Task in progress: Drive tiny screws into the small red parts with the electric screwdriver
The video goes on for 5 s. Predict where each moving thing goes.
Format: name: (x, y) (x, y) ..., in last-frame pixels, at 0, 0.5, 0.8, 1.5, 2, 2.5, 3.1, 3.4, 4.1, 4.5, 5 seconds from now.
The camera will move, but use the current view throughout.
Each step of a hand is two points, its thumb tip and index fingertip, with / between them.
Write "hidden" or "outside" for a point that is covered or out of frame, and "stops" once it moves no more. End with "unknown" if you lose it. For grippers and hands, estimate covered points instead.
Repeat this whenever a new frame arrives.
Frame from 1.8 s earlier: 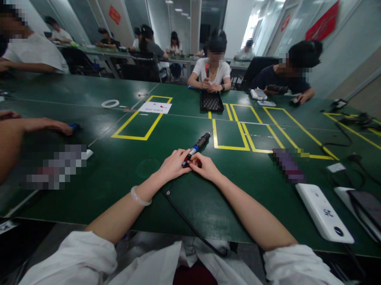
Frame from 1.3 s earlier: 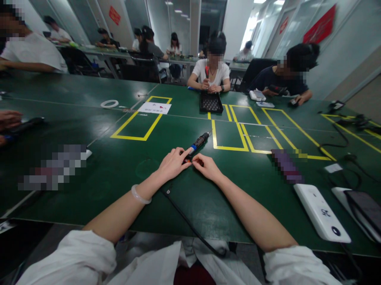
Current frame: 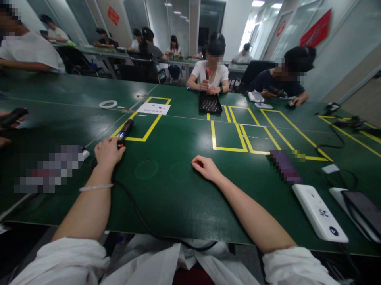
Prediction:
left hand: (126, 148)/(119, 139) (124, 144)/(118, 144) (154, 144)/(154, 141) (194, 159)/(195, 156) (193, 159)/(193, 157) (194, 161)/(193, 158) (193, 161)/(193, 158) (193, 161)/(192, 158) (193, 161)/(192, 158) (193, 157)/(193, 161) (196, 162)/(196, 156)
right hand: (193, 164)/(193, 166) (194, 162)/(194, 163) (194, 161)/(194, 162) (196, 156)/(195, 156) (195, 157)/(195, 156) (194, 159)/(194, 157) (193, 160)/(195, 156) (194, 161)/(195, 157) (195, 161)/(195, 158) (196, 156)/(197, 159) (197, 155)/(198, 160)

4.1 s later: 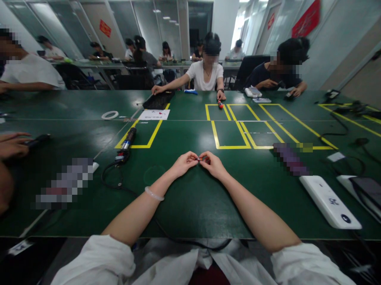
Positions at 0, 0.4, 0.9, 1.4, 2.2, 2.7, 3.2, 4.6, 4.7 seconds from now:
black and blue electric screwdriver: (126, 145) (126, 145) (126, 145) (126, 145) (128, 145) (166, 143) (197, 151) (182, 143) (165, 141)
left hand: (199, 162)/(197, 160) (198, 159)/(198, 162) (201, 163)/(201, 157) (196, 158)/(197, 159) (136, 154)/(124, 151) (170, 156)/(163, 150) (194, 166)/(194, 153) (180, 155)/(176, 144) (169, 152)/(164, 143)

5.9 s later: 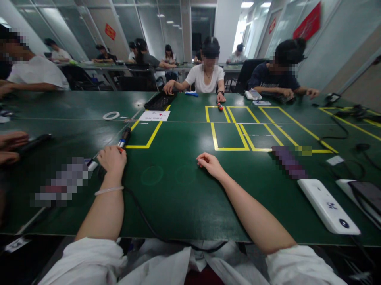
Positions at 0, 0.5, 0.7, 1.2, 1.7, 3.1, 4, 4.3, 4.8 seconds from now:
black and blue electric screwdriver: (123, 142) (123, 143) (123, 143) (123, 143) (123, 143) (123, 143) (120, 144) (123, 144) (160, 145)
left hand: (125, 150)/(119, 150) (189, 164)/(192, 157) (191, 167)/(194, 157) (191, 167)/(191, 163) (190, 167)/(191, 164) (160, 146)/(159, 154) (129, 152)/(117, 150) (134, 151)/(123, 148) (167, 156)/(160, 148)
right hand: (198, 160)/(198, 160) (196, 166)/(195, 160) (194, 171)/(192, 164) (194, 169)/(194, 166) (193, 167)/(194, 166) (194, 167)/(195, 164) (196, 163)/(198, 161) stops

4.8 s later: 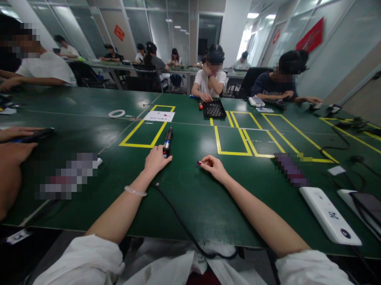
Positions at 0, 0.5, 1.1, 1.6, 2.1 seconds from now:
black and blue electric screwdriver: (167, 145) (196, 152) (201, 154) (203, 153) (196, 152)
left hand: (172, 157)/(165, 149) (196, 168)/(193, 155) (198, 171)/(199, 157) (200, 168)/(199, 156) (193, 167)/(192, 154)

